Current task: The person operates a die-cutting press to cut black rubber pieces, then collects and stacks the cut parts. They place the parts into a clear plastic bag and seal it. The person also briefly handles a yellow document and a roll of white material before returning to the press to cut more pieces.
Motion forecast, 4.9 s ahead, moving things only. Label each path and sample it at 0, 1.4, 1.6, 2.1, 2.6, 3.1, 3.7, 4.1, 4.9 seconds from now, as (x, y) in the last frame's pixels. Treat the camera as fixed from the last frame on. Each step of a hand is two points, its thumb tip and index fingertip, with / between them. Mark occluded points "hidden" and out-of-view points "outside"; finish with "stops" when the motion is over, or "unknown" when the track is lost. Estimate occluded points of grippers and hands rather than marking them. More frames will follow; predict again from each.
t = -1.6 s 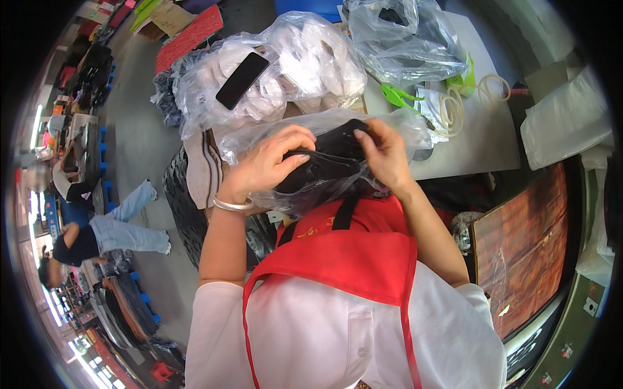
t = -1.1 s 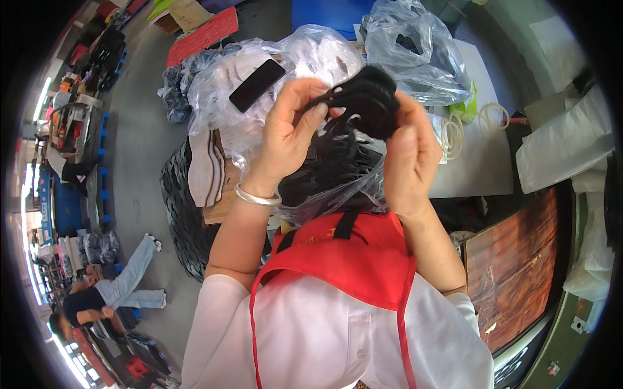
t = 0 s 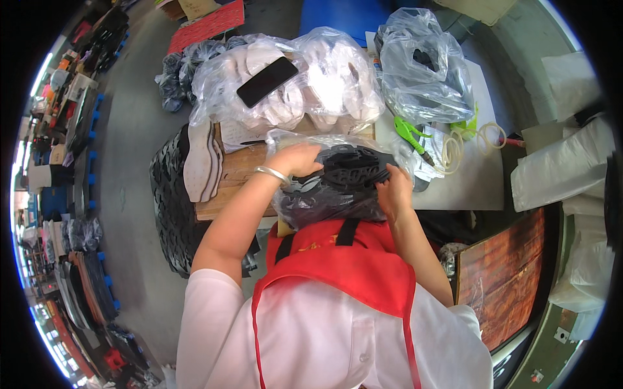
clear plastic bag of black parts: (336, 183) (329, 184) (335, 184) (339, 185) (341, 181) (337, 174) (325, 162) (351, 50) (330, 51)
left hand: (323, 167)/(317, 151) (256, 196)/(236, 209) (262, 203)/(240, 220) (301, 218)/(270, 219) (390, 250)/(414, 227) (374, 235)/(387, 217) (277, 212)/(280, 209) (291, 105)/(303, 90) (314, 114)/(313, 106)
right hand: (387, 165)/(390, 161) (429, 175)/(441, 158) (434, 200)/(464, 168) (410, 202)/(459, 165) (395, 253)/(421, 224) (346, 211)/(330, 198) (430, 86)/(408, 145) unknown

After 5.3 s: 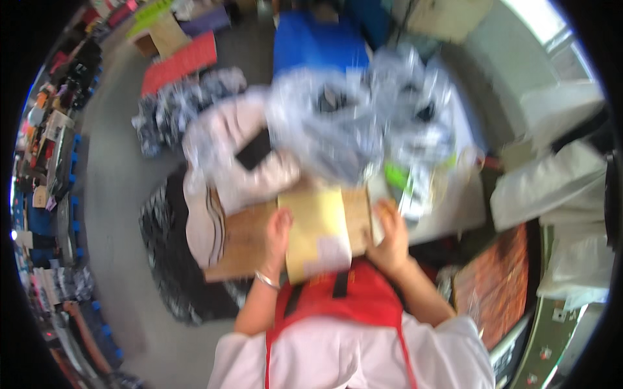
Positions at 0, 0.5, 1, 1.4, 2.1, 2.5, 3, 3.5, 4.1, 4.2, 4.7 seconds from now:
yellow booklet of label sheets: (314, 231) (322, 241) (338, 245) (345, 261) (319, 253) (324, 237) (323, 234) (328, 235) (352, 234) (358, 235) (360, 240)
left hand: (286, 218)/(286, 210) (288, 264)/(281, 254) (285, 251)/(279, 248) (301, 254)/(301, 247) (314, 255)/(323, 252) (320, 253)/(329, 254) (325, 259)/(335, 260) (337, 271)/(347, 277) (307, 247)/(310, 228) (307, 246)/(309, 227) (284, 259)/(280, 241)
right hand: (366, 232)/(374, 209) (362, 285)/(367, 273) (350, 277)/(359, 253) (351, 261)/(356, 258) (371, 230)/(374, 223) (366, 258)/(364, 268) (360, 240)/(349, 239) (358, 245)/(357, 244) (359, 250)/(359, 256) (350, 254)/(353, 257) (305, 270)/(307, 265)

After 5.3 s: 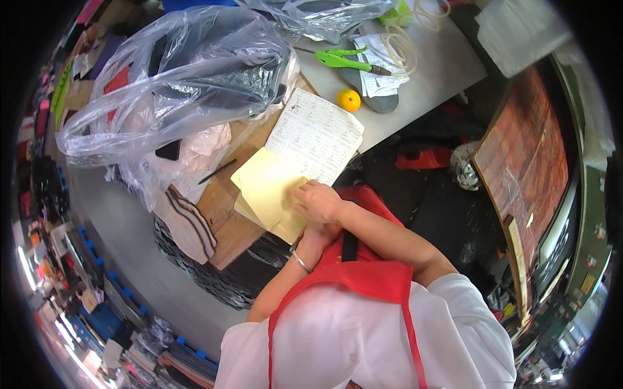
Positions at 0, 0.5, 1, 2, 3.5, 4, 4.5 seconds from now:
yellow booklet of label sheets: (295, 165) (281, 188) (279, 184) (275, 180) (276, 179) (274, 181) (270, 183)
small white label: (349, 129) (349, 129) (349, 129) (349, 129) (349, 129) (337, 148) (315, 156)
left hand: (322, 204)/(335, 200) (268, 218)/(274, 212) (267, 220)/(266, 213) (259, 208)/(263, 198) (343, 164)/(339, 150) (343, 161)/(342, 155) (319, 150)/(314, 146)
right hand: (296, 206)/(292, 193) (354, 150)/(351, 145) (352, 148)/(351, 144) (337, 148)/(326, 129) (351, 169)/(350, 166) (346, 167)/(342, 159) (339, 170)/(338, 169)

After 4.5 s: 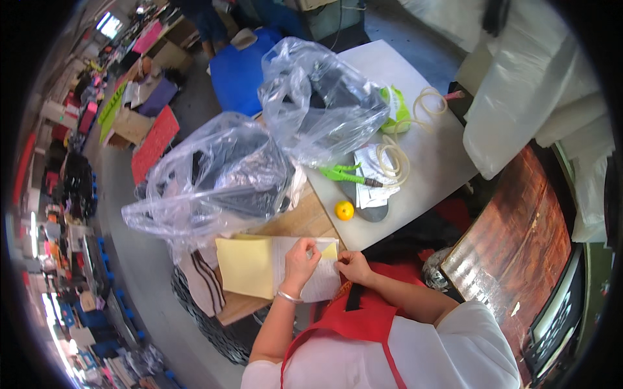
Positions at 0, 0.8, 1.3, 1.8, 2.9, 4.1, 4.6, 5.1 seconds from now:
small white label: (313, 253) (314, 118) (350, 89) stops
left hand: (316, 249)/(312, 246) (277, 121)/(277, 118) (342, 105)/(346, 98) (268, 234)/(267, 224) (316, 252)/(314, 249) (319, 267)/(317, 264) (297, 277)/(296, 274) (285, 285)/(284, 282)
right hand: (335, 265)/(335, 264) (314, 147)/(314, 138) (322, 161)/(317, 150) (340, 183)/(341, 178) (327, 247)/(326, 241) (341, 274)/(339, 273) (344, 272)/(343, 272) (346, 267)/(347, 268)

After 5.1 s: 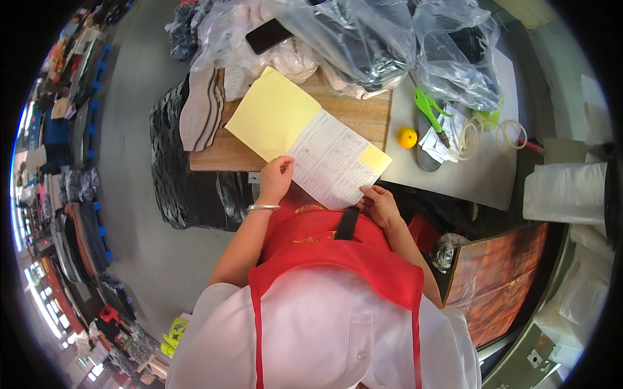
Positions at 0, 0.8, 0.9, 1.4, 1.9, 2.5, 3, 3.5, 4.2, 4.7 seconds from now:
small white label: hidden hidden hidden (296, 175) (300, 170) (329, 113) (396, 30) (400, 33) stops
left hand: (291, 164)/(291, 160) (307, 186)/(307, 183) (310, 187)/(310, 184) (311, 183)/(312, 180) (309, 187)/(310, 185) (296, 182)/(298, 180) (287, 180)/(290, 179) (292, 174)/(298, 170) (316, 176)/(319, 165) (321, 176)/(322, 168)
right hand: (363, 187)/(362, 189) (369, 176)/(372, 171) (340, 178)/(339, 175) (313, 181)/(309, 177) (307, 182)/(311, 180) (343, 116)/(339, 119) (396, 48)/(401, 43) (388, 121)/(389, 117) (327, 171)/(323, 166) (325, 176)/(327, 171)

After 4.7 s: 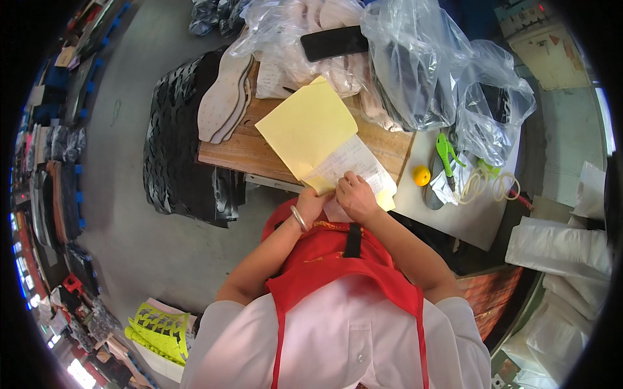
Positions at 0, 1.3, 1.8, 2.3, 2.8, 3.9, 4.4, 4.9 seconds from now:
clear plastic bag of black parts: (494, 105) (494, 105) (494, 105) (494, 105) (494, 105) (506, 125) (504, 123) (501, 123)
yellow booklet of label sheets: (327, 151) (327, 153) (327, 153) (319, 160) (353, 176) stops
small white label: hidden hidden (335, 188) (390, 160) (510, 201) hidden hidden hidden
left hand: (333, 194)/(335, 187) (325, 194)/(328, 187) (328, 196)/(332, 188) (313, 204)/(315, 202) (436, 150)/(445, 137) (498, 107)/(487, 112) (487, 122)/(477, 124) (459, 161)/(470, 136)
right hand: (340, 196)/(342, 192) (335, 194)/(337, 191) (337, 191)/(339, 190) (400, 166)/(393, 164) (508, 211)/(507, 206) (504, 138)/(502, 137) (496, 122)/(495, 122) (499, 149)/(497, 148)

